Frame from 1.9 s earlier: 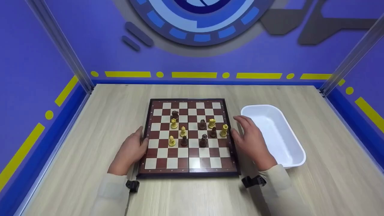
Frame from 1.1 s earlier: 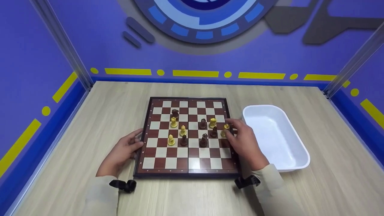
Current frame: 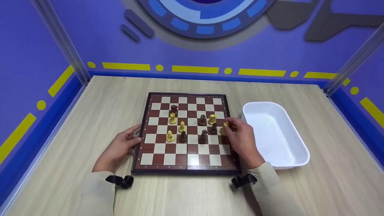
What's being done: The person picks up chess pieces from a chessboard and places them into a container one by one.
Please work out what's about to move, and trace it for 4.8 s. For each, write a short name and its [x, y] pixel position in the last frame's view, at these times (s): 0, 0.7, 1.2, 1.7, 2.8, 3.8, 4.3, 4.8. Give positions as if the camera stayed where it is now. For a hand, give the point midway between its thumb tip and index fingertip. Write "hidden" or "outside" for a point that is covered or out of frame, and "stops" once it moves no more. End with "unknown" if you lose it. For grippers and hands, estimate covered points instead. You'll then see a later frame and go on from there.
yellow chess king: [224, 128] [226, 127] [230, 125] [242, 120] [255, 121] [258, 126] [260, 139] [261, 151]
right hand: [227, 125] [228, 124] [232, 123] [246, 118] [258, 119] [261, 123] [263, 123] [258, 123]

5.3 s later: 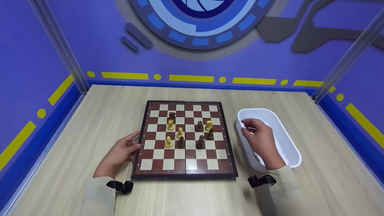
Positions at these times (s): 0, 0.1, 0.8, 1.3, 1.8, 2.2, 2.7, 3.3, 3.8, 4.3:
right hand: [244, 127] [243, 127] [234, 127] [226, 128] [219, 129] [215, 131] [212, 132] [212, 132] [213, 129] [216, 130]

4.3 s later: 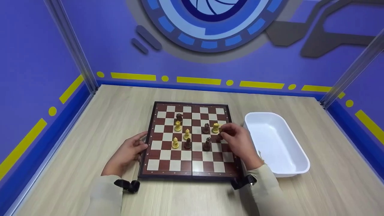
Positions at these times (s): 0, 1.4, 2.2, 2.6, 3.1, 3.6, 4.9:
small dark brown chess piece: [219, 136] [235, 136] [243, 136] [248, 135] [254, 134] [258, 135] [265, 143]
right hand: [223, 133] [238, 133] [246, 134] [251, 133] [255, 132] [260, 132] [264, 136]

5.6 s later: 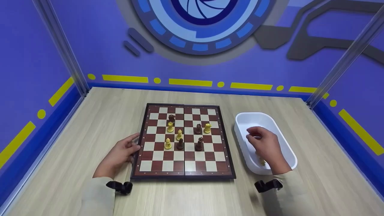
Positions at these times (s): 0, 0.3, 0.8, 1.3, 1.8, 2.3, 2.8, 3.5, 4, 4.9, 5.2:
right hand: [249, 135] [247, 134] [243, 134] [240, 135] [236, 135] [230, 135] [225, 136] [214, 138] [207, 140] [200, 142] [201, 142]

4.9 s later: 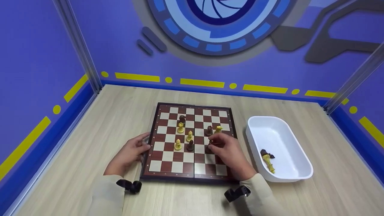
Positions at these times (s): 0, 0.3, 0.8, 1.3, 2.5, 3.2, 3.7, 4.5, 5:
tall dark brown chess piece: [209, 147] [209, 147] [210, 148] [211, 147] [217, 146] [224, 145] [233, 144] [245, 144] [250, 143]
right hand: [210, 145] [211, 145] [212, 145] [212, 145] [218, 143] [226, 142] [235, 140] [247, 139] [253, 139]

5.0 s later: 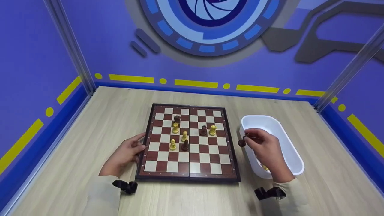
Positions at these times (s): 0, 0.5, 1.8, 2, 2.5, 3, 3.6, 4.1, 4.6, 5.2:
tall dark brown chess piece: [244, 141] [252, 139] [269, 147] [269, 149] [271, 164] [271, 164] [271, 164] [271, 164] [271, 164] hidden
right hand: [246, 137] [255, 136] [270, 142] [271, 143] [273, 142] [268, 142] [262, 138] [255, 133] [248, 130] [238, 127]

